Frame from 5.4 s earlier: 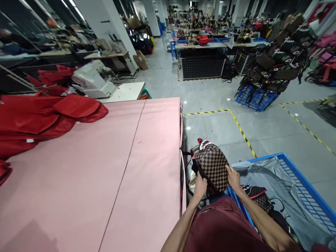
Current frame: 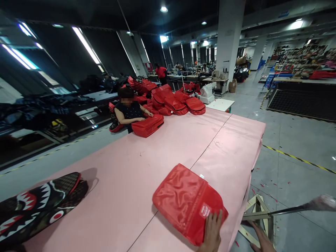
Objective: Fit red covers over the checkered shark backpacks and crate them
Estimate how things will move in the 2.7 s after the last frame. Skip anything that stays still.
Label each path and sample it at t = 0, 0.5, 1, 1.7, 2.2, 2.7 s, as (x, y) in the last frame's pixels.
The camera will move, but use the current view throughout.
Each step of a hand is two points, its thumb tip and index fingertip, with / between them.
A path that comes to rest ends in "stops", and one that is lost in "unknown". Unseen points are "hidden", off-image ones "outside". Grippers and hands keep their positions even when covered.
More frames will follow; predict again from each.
checkered shark backpack with red lining: (188, 203) (248, 206) (268, 191) (252, 195) (266, 198) (321, 236)
left hand: (219, 237)/(222, 211) (249, 214)/(272, 208) (267, 200)/(258, 195) (223, 217)/(222, 214) (248, 211)/(257, 212) outside
right hand: (247, 238)/(242, 217) (265, 220)/(263, 212) (286, 184)/(294, 189) (274, 180)/(275, 171) (281, 204)/(284, 189) outside

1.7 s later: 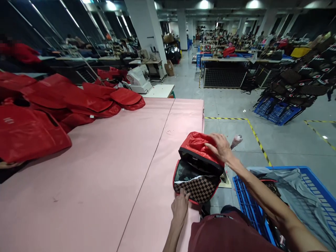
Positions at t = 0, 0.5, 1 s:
checkered shark backpack with red lining: (200, 165) (209, 160) (236, 163)
left hand: (187, 194)/(186, 192) (203, 176)/(209, 172) (237, 181)/(242, 173)
right hand: (205, 146)/(206, 139) (215, 159)/(214, 149) (257, 153)/(253, 149)

